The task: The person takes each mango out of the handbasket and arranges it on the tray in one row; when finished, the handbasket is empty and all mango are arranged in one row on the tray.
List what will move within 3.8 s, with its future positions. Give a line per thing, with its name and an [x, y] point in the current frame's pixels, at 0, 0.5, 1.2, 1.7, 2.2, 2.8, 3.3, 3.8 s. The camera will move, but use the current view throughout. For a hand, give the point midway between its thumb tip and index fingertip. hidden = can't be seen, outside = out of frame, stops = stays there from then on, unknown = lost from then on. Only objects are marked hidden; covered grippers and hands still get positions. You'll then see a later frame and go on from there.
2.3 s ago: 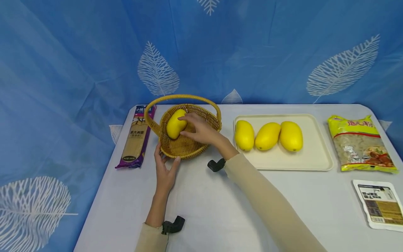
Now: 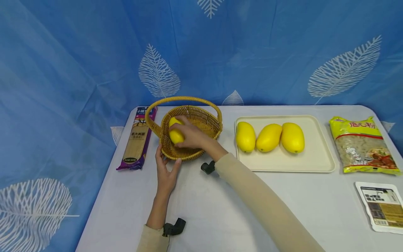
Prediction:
yellow mango: [177, 132] [183, 130] [200, 137] [219, 139] [255, 133] [291, 125] [321, 130] [319, 137]
right hand: [173, 139] [179, 137] [197, 147] [218, 151] [252, 145] [290, 136] [320, 135] [319, 139]

